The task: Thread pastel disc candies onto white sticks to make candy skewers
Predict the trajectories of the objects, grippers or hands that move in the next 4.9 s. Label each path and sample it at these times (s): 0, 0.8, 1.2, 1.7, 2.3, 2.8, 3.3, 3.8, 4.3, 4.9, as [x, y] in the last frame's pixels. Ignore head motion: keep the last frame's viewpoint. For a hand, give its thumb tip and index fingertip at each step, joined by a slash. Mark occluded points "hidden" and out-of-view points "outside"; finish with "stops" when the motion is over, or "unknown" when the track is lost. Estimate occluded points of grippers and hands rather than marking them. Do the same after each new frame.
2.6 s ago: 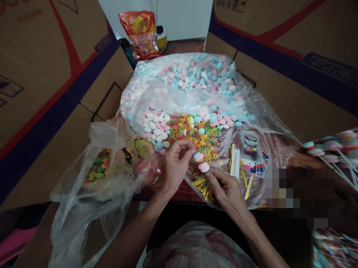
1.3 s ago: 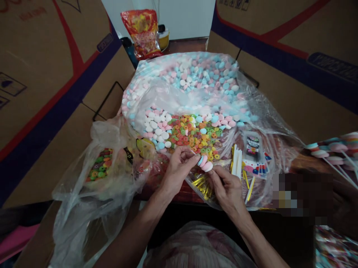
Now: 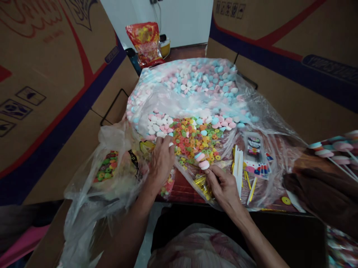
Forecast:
pink and blue candy skewer: [202, 162] [202, 161] [201, 162] [201, 162] [202, 162] [212, 158] [204, 143] [185, 134] [191, 136] [197, 140]
pale pink disc candy: [171, 144] [185, 133] [185, 133] [186, 133] [187, 133] [184, 139] [181, 146] [180, 145] [186, 145] [189, 147]
left hand: [170, 146]/[174, 141] [184, 134]/[188, 130] [187, 133]/[190, 124] [183, 134]/[188, 130] [183, 133]/[189, 131] [187, 151]/[197, 149] [184, 147]/[187, 147] [184, 145]/[187, 145] [192, 146]/[193, 143] [193, 147]/[192, 141]
right hand: [206, 170]/[205, 177] [206, 170]/[204, 176] [205, 170]/[204, 177] [205, 171]/[205, 179] [205, 171]/[202, 175] [211, 166]/[212, 178] [205, 152]/[205, 159] [191, 143]/[188, 144] [193, 147]/[192, 148] [199, 149]/[198, 154]

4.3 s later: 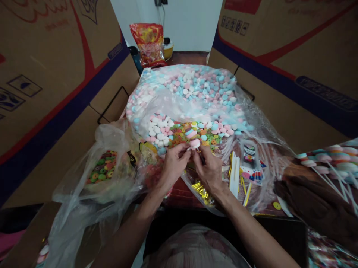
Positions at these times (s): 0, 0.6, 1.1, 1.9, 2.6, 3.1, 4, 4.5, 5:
pink and blue candy skewer: [194, 141] [200, 145] [198, 165] [197, 165] [196, 165] [193, 161] [322, 155] hidden hidden
left hand: [195, 150]/[195, 148] [196, 152]/[194, 145] [189, 146]/[187, 142] [190, 151]/[191, 147] [189, 154]/[192, 150] [190, 152]/[191, 149] [187, 154]/[184, 152] [190, 155]/[190, 158] [188, 147]/[190, 147]
right hand: [196, 151]/[194, 153] [202, 154]/[200, 159] [205, 175]/[199, 177] [203, 175]/[204, 186] [199, 172]/[202, 185] [196, 167]/[196, 178] [325, 156]/[311, 161] [241, 169]/[241, 167] [236, 168]/[237, 173]

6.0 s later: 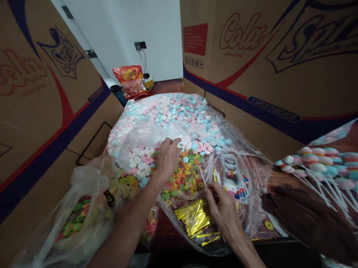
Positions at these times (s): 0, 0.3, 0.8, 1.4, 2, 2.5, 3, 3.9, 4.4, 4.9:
white stick: [204, 182] [204, 182] [204, 182] [205, 182] [203, 185] [203, 185] [197, 187] [193, 193] [194, 199] [205, 192]
white disc candy: hidden [186, 151] [186, 147] [191, 174] hidden hidden [189, 173] [186, 180] [191, 190] [202, 186]
left hand: [179, 148]/[181, 141] [185, 152]/[189, 149] [188, 151]/[193, 149] [192, 172]/[195, 174] [190, 174]/[194, 172] [189, 178]/[197, 172] [189, 174]/[191, 167] [186, 182]/[188, 176] [188, 191]/[195, 185] [188, 174]/[194, 173]
right hand: [207, 188]/[205, 190] [208, 187]/[205, 190] [207, 187]/[204, 190] [207, 188]/[205, 191] [206, 192]/[204, 195] [206, 192]/[205, 195] [202, 195]/[198, 196] [196, 198]/[197, 208] [193, 197]/[196, 210] [204, 191]/[207, 203]

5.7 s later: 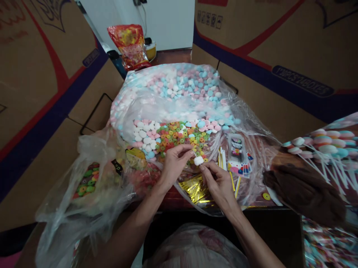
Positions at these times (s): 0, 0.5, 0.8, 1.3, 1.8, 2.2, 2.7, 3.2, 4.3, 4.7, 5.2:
white stick: [201, 166] [201, 165] [200, 165] [201, 163] [196, 167] [195, 168] [194, 170] [213, 162] [207, 164] stops
white disc candy: [199, 161] [199, 160] [198, 159] [199, 158] [194, 162] [192, 162] [192, 166] [213, 157] [206, 159] stops
yellow ring candy: [191, 151] [194, 151] [193, 151] [191, 147] [188, 150] [188, 153] [190, 162] [213, 152] [205, 154] stops
left hand: [195, 151]/[194, 148] [194, 153]/[198, 150] [193, 153]/[195, 150] [191, 152]/[193, 145] [189, 151]/[190, 145] [190, 153]/[187, 146] [193, 159]/[188, 153] [198, 153]/[202, 154] [189, 136]/[196, 135] [189, 138]/[195, 137] [182, 123]/[185, 124]
right hand: [202, 167]/[199, 172] [202, 167]/[198, 170] [201, 166]/[198, 171] [201, 164]/[199, 171] [197, 168]/[195, 174] [195, 171]/[191, 174] [194, 171]/[192, 178] [212, 161]/[211, 170] [207, 164]/[206, 174] stops

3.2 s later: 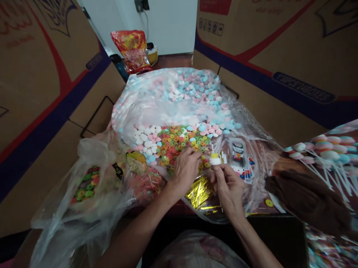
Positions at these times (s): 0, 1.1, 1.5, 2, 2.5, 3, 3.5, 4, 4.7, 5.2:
white stick: [215, 167] [209, 169] [208, 168] [209, 168] [208, 169] [210, 168] [209, 168] [209, 168] [203, 172] [197, 175]
white disc candy: [215, 162] [208, 164] [207, 164] [207, 164] [207, 164] [209, 163] [208, 163] [208, 163] [202, 167] [194, 169]
yellow ring candy: [215, 156] [206, 158] [206, 158] [206, 158] [205, 158] [207, 157] [207, 157] [206, 157] [199, 161] [192, 163]
blue disc candy: hidden hidden hidden hidden [195, 129] [199, 144] [194, 153] [196, 153] [186, 153] [186, 151]
left hand: [200, 157]/[204, 158] [191, 140]/[197, 138] [191, 141]/[196, 140] [184, 127]/[186, 127] [191, 131]/[194, 129] [194, 140]/[192, 148] [190, 154]/[192, 153] [194, 156]/[198, 152] [189, 152]/[188, 149] [186, 152]/[186, 144]
right hand: [214, 166]/[213, 175] [209, 169]/[208, 179] [209, 169]/[207, 179] [208, 169]/[207, 179] [208, 169]/[207, 179] [209, 168]/[208, 178] [209, 169]/[209, 179] [209, 168]/[208, 179] [204, 174]/[203, 183] [197, 175]/[195, 182]

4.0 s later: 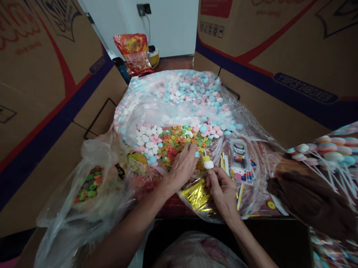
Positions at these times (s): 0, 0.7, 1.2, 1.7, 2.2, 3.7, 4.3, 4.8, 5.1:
white stick: [210, 170] [204, 174] [198, 176] [197, 175] [197, 173] [218, 169] [208, 174] [206, 173] [202, 174]
white disc candy: [209, 165] [203, 169] [195, 171] [195, 169] [194, 168] [216, 164] [206, 168] [204, 167] [200, 169]
yellow ring candy: [207, 159] [200, 163] [193, 165] [193, 164] [192, 163] [215, 158] [204, 164] [201, 163] [197, 164]
blue disc candy: [197, 154] [187, 154] [187, 152] [188, 154] [190, 157] [214, 154] [201, 159] [198, 158] [194, 160]
left hand: [195, 157]/[199, 153] [190, 154]/[189, 150] [187, 154]/[187, 146] [186, 156]/[188, 149] [187, 158]/[192, 152] [198, 153]/[202, 150] [194, 149]/[199, 148] [190, 150]/[190, 149] [189, 151]/[188, 150]
right hand: [210, 170]/[209, 180] [205, 175]/[204, 184] [198, 177]/[196, 184] [197, 174]/[199, 187] [196, 172]/[198, 185] [217, 168]/[218, 180] [209, 174]/[208, 182] [206, 174]/[204, 182] [202, 175]/[200, 181]

